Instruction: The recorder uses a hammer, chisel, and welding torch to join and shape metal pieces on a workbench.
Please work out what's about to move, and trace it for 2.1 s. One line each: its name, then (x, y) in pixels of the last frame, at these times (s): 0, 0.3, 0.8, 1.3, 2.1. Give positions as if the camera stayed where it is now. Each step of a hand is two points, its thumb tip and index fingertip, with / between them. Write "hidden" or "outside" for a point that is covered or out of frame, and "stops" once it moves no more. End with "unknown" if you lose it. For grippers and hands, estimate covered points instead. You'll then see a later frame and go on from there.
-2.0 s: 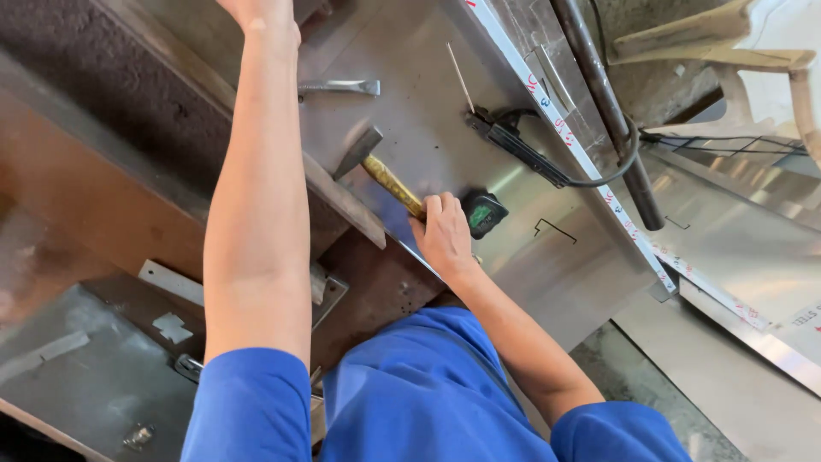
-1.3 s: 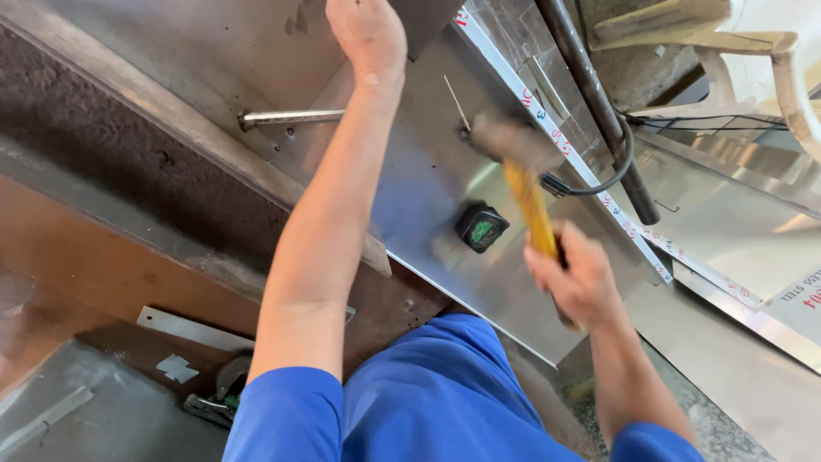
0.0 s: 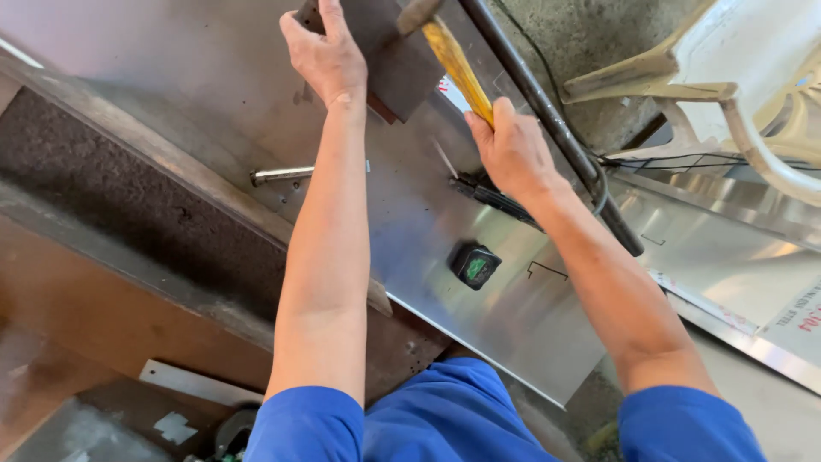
yellow-handled hammer: (462, 74) (690, 63) (504, 70) (455, 79) (423, 250)
dark steel block: (391, 54) (390, 55) (391, 53) (382, 57) (311, 58)
left hand: outside/(308, 9) outside/(310, 14) outside/(312, 17) outside/(309, 15) (292, 28)/(297, 41)
right hand: (469, 115)/(497, 122) (514, 94)/(523, 107) (499, 108)/(510, 123) (474, 110)/(494, 120) (442, 275)/(454, 263)

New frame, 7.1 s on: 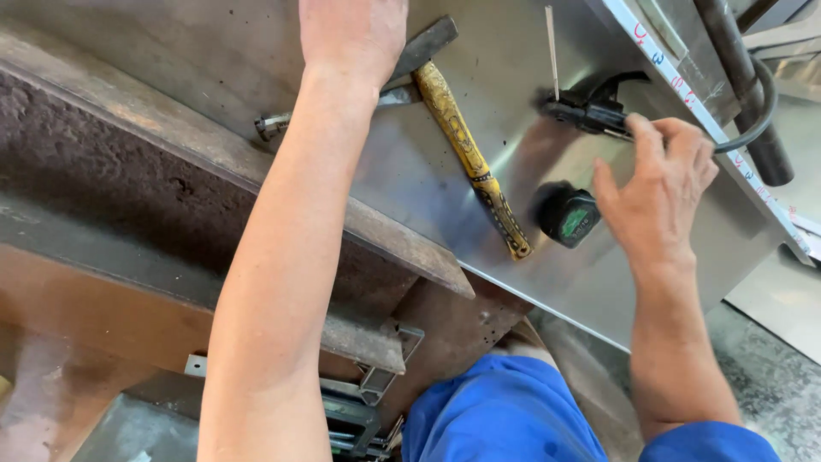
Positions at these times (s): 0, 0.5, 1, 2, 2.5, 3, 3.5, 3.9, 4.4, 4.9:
black welding electrode holder: (609, 119) (621, 170) (582, 118) (564, 104) (565, 102) (561, 103) (560, 108) (567, 113) (567, 169) (565, 172)
right hand: (613, 161)/(632, 126) (612, 186)/(649, 144) (587, 149)/(588, 126) (566, 130)/(568, 124) (564, 129)/(567, 120) (563, 129)/(566, 118) (563, 131)/(566, 120) (568, 138)/(571, 126) (571, 182)/(578, 154) (565, 187)/(575, 157)

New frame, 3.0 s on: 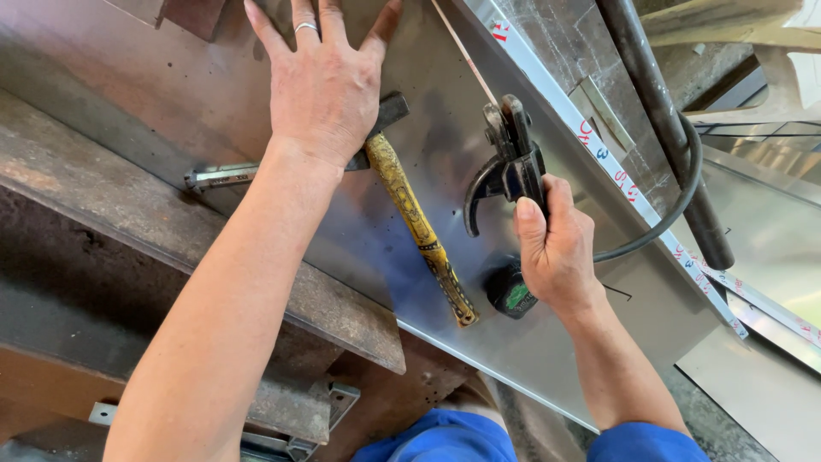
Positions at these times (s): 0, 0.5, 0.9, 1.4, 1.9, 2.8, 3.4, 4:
black welding electrode holder: (523, 172) (522, 177) (528, 183) (525, 238) (524, 240) (517, 180) stops
right hand: (523, 200)/(528, 186) (523, 202)/(528, 188) (526, 211)/(532, 195) (528, 253)/(538, 223) (522, 257)/(535, 225) (517, 206)/(529, 184) stops

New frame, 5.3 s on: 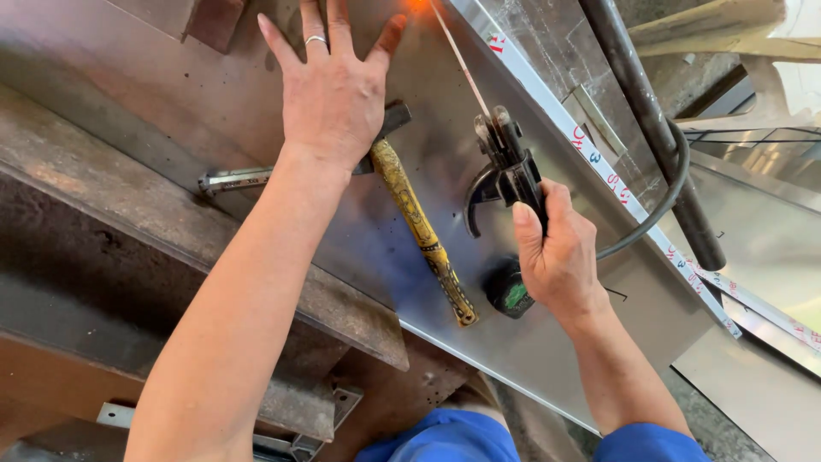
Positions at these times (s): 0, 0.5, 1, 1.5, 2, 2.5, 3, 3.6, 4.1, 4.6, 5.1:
yellow-handled hammer: (413, 212) (413, 212) (413, 212) (413, 212) (414, 190) (407, 133) (419, 115) (510, 180) (684, 122) (474, 91) (453, 109)
black welding electrode holder: (518, 180) (530, 241) (587, 234) (590, 243) (596, 284) stops
dark steel block: (192, 19) (192, 19) (192, 19) (192, 19) (192, 19) (192, 19) (192, 19) (379, 28) (390, 28) (384, 25) (375, 27)
left hand: (368, 62)/(397, 18) (367, 62)/(398, 17) (366, 60)/(399, 13) (343, 111)/(336, 68) (337, 107)/(328, 73) (323, 109)/(308, 63) (264, 87)/(262, 61) outside outside outside/(317, 7) outside/(311, 2)
right hand: (519, 206)/(529, 185) (524, 248)/(537, 220) (557, 227)/(593, 221) (541, 224)/(581, 204) (434, 222)/(450, 210) (414, 181)/(433, 157) (427, 172)/(444, 130) (479, 244)/(488, 214) (562, 195)/(555, 175) (473, 154)/(492, 162) (448, 169)/(477, 181)

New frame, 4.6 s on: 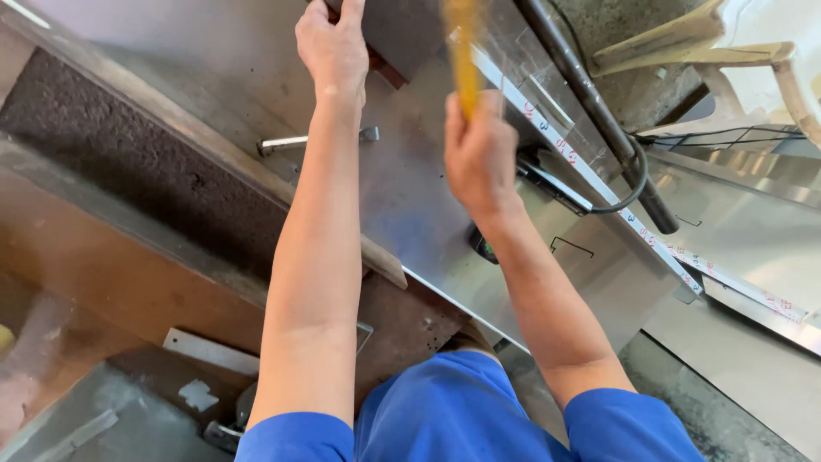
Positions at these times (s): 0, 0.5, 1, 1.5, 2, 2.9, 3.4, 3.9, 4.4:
yellow-handled hammer: (466, 64) (450, 88) (413, 222) stops
black welding electrode holder: (548, 180) (548, 180) (548, 180) (532, 167) (545, 147) (490, 74) (468, 69) (460, 67) (457, 66)
dark steel block: (398, 33) (389, 37) (251, 37) (256, 56) stops
left hand: outside/(352, 16) outside/(346, 15) outside/(181, 9) (407, 96)/(381, 48) (396, 97)/(370, 52) (396, 99)/(371, 57) (397, 93)/(370, 62) stops
right hand: (467, 102)/(480, 111) (448, 128)/(470, 140) (430, 251)/(442, 237) (525, 191)/(541, 169) (540, 178)/(556, 149) (502, 132)/(504, 83) (486, 130)/(488, 89) (480, 130)/(481, 90) (478, 130)/(479, 91)

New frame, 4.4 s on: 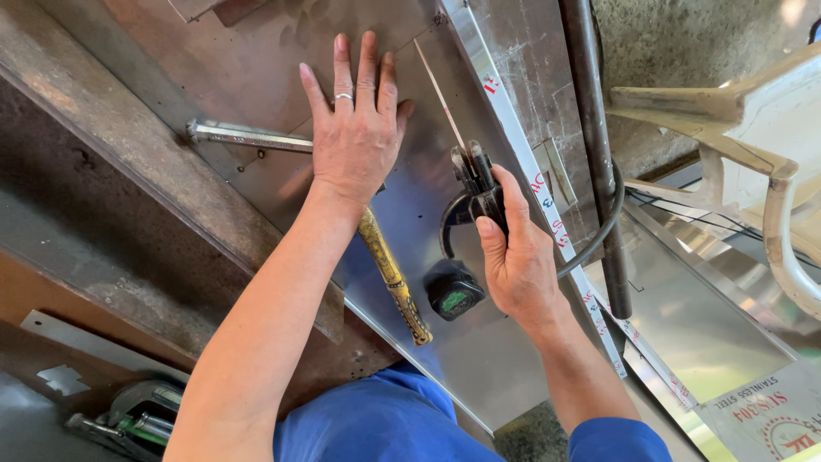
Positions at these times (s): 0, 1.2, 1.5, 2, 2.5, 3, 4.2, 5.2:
yellow-handled hammer: (384, 259) (384, 259) (384, 259) (384, 259) (384, 259) (384, 259) (384, 259) (370, 181)
black welding electrode holder: (485, 204) (487, 203) (485, 200) (487, 202) (486, 202) (486, 199) (490, 217) (531, 255)
left hand: (405, 105)/(384, 59) (405, 105)/(386, 56) (404, 105)/(386, 57) (405, 105)/(386, 57) (405, 106)/(386, 56) (408, 106)/(385, 56) (403, 109)/(385, 56) (393, 153)/(364, 118)
right hand: (483, 218)/(501, 169) (483, 215)/(503, 167) (483, 215)/(502, 167) (485, 215)/(504, 166) (486, 216)/(506, 165) (486, 213)/(506, 160) (489, 223)/(510, 172) (519, 246)/(551, 193)

